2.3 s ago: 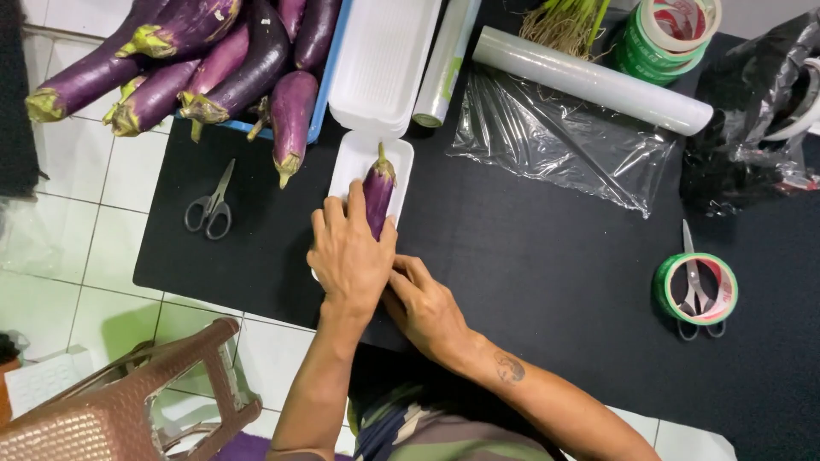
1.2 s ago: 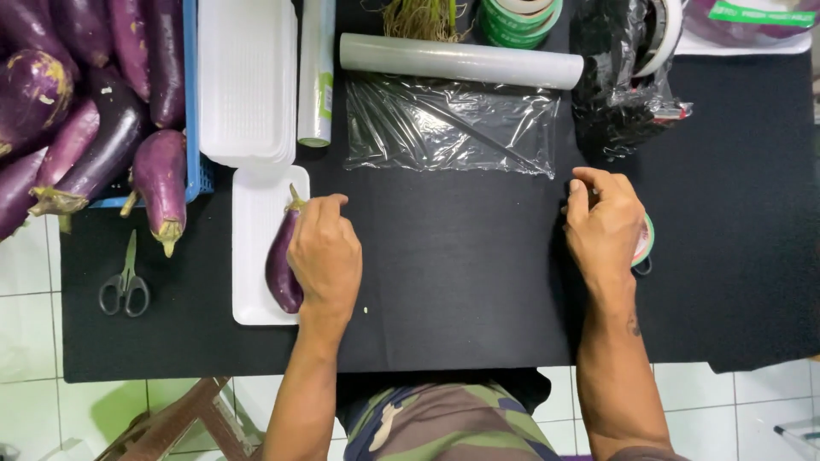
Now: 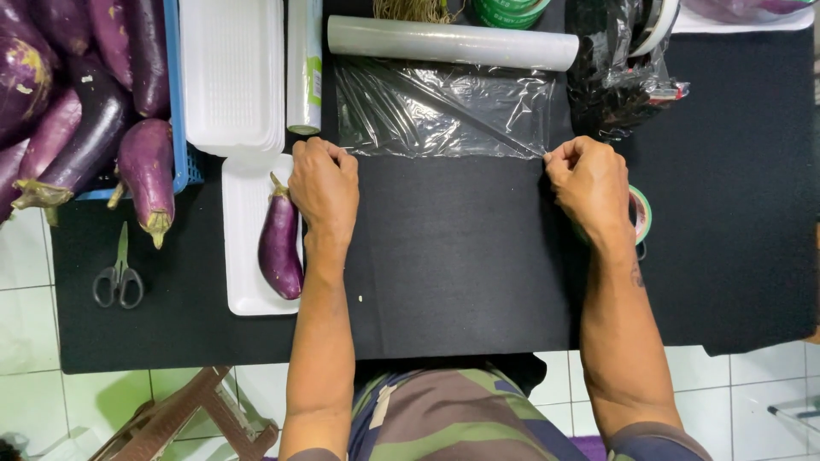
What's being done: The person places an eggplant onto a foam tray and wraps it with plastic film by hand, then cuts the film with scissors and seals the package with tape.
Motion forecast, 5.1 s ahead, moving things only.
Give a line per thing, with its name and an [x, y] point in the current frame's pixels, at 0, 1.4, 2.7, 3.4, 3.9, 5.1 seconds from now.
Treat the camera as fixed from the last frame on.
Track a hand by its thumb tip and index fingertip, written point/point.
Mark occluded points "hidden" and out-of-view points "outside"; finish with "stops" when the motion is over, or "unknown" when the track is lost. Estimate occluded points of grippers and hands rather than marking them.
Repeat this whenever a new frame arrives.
roll of clear plastic film: [452, 44] [449, 180] [445, 260] [447, 260] [451, 266] [443, 234]
left hand: [339, 156]/[333, 160] [331, 304]/[331, 313] [326, 332]/[326, 338] [461, 339]/[468, 335] [487, 357]/[518, 331] [480, 364]/[515, 331]
right hand: [553, 157]/[555, 165] [557, 287]/[563, 298] [552, 320]/[557, 326] [549, 325]/[557, 331] [601, 285]/[594, 286] [458, 243]/[468, 204]

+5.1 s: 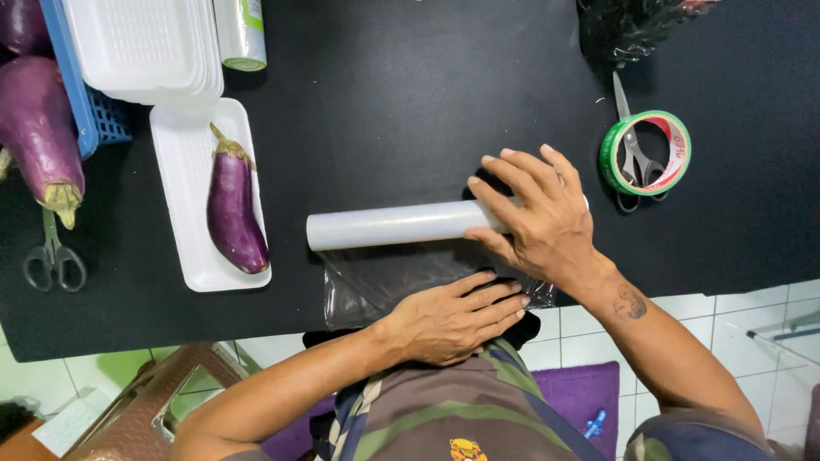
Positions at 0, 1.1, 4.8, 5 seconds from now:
roll of clear plastic film: [442, 222] [446, 178] outside outside
left hand: [483, 347]/[521, 314] [490, 347]/[527, 313] [500, 325]/[539, 297] [508, 340]/[549, 289]
right hand: [460, 230]/[470, 182] [394, 156]/[415, 94] unknown

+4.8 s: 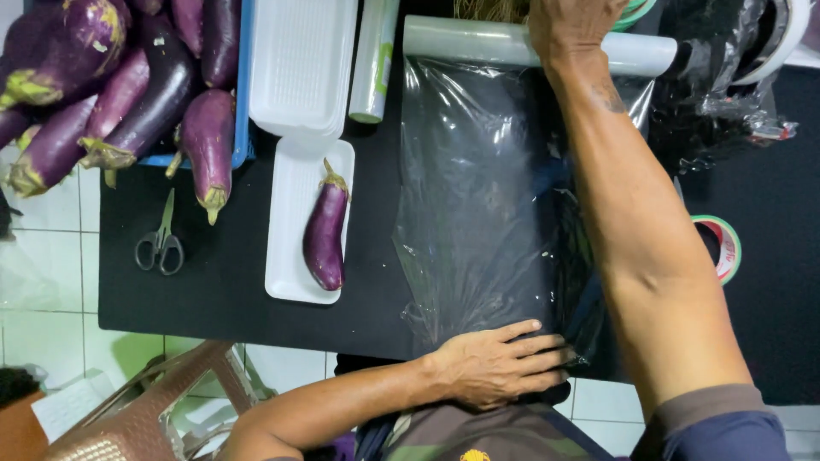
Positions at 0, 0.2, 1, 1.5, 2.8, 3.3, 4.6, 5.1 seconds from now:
roll of clear plastic film: [532, 46] [536, 61] [496, 223] [480, 228] [466, 214] [465, 190] [455, 206] [449, 207]
left hand: [522, 392]/[565, 372] [528, 409]/[578, 367] [383, 308]/[374, 317] [372, 321]/[366, 331] [360, 312]/[352, 299] [361, 319]/[352, 302] [329, 329]/[316, 321] [313, 345]/[301, 334]

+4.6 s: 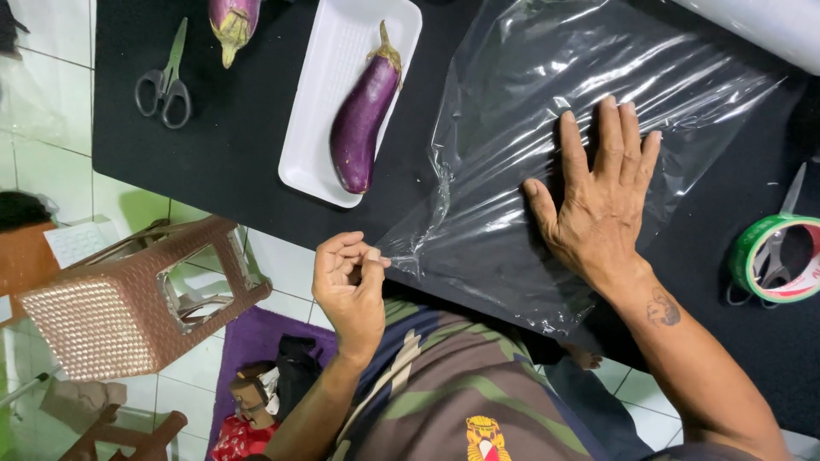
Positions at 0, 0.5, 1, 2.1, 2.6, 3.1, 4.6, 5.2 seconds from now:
roll of clear plastic film: [564, 147] [551, 148] [566, 162] [631, 192] [642, 180] outside outside outside
left hand: [371, 251]/[360, 239] [348, 262]/[337, 248] [351, 264]/[348, 251] [383, 266]/[377, 251] [381, 278]/[377, 254] [560, 340]/[608, 316] [523, 344]/[586, 315] [523, 344]/[585, 315]
right hand: [524, 177]/[566, 115] [523, 177]/[565, 113] [589, 208]/[620, 158] [621, 339]/[618, 352] [624, 349]/[623, 362] [714, 128]/[746, 82] unknown

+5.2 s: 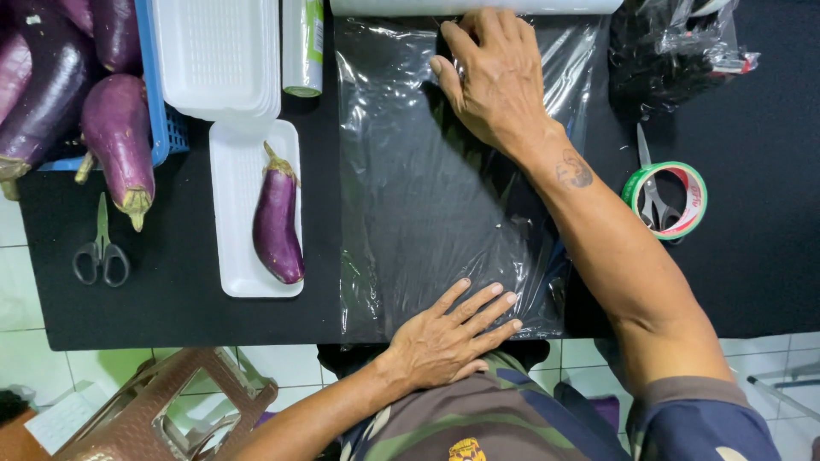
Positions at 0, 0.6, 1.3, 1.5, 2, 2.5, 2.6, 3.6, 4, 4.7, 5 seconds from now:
small purple eggplant: [275, 222] [275, 222] [275, 222] [275, 222] [275, 222] [275, 222] [275, 222] [257, 226] [273, 218] [255, 228] [256, 231]
white foam tray: [255, 209] [255, 209] [255, 209] [255, 209] [255, 209] [255, 209] [255, 209] [255, 197] [271, 192] [257, 202] [259, 204]
roll of clear plastic film: [474, 6] [480, 5] [465, 2] [466, 6] outside [449, 30] [449, 30] [449, 30] [449, 30] [440, 196] [423, 205]
left hand: [484, 367]/[520, 322] [485, 366]/[521, 321] [485, 367]/[517, 318] [486, 366]/[520, 318] [488, 365]/[523, 316] [494, 350]/[509, 303] [476, 327]/[478, 289] [276, 252]/[223, 211] [306, 253]/[220, 193] [277, 263]/[210, 201] [278, 265]/[210, 203]
right hand: [434, 58]/[453, 34] [508, 33]/[521, 27] [371, 62]/[365, 19] [378, 58]/[382, 17] [531, 35]/[540, 36] [522, 60]/[524, 60] [486, 97]/[486, 95] [382, 226]/[380, 216] [399, 359]/[402, 344] [375, 316]/[370, 311] [375, 322]/[384, 327]

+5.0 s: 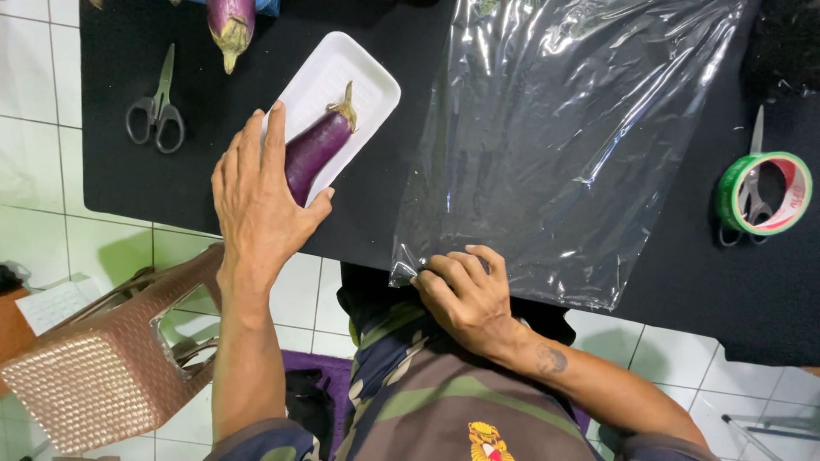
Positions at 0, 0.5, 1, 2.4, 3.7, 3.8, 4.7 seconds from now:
small purple eggplant: [315, 151] [327, 176] [445, 199] [540, 184] stops
white foam tray: [324, 123] [340, 152] [456, 183] [564, 169] stops
roll of clear plastic film: [564, 134] [618, 114] [700, 107] [613, 79] [653, 92] [649, 92] [626, 88]
left hand: [326, 194]/[277, 108] [331, 218]/[292, 134] [413, 231]/[435, 151] [454, 209]/[439, 154] [436, 218]/[419, 173] [435, 218]/[419, 174] [439, 222]/[437, 187]
right hand: [420, 272]/[427, 279] [552, 274]/[563, 285] [602, 300]/[622, 312] [540, 339]/[523, 314] [648, 291]/[650, 285] [641, 291]/[643, 286] [640, 269]/[631, 253]

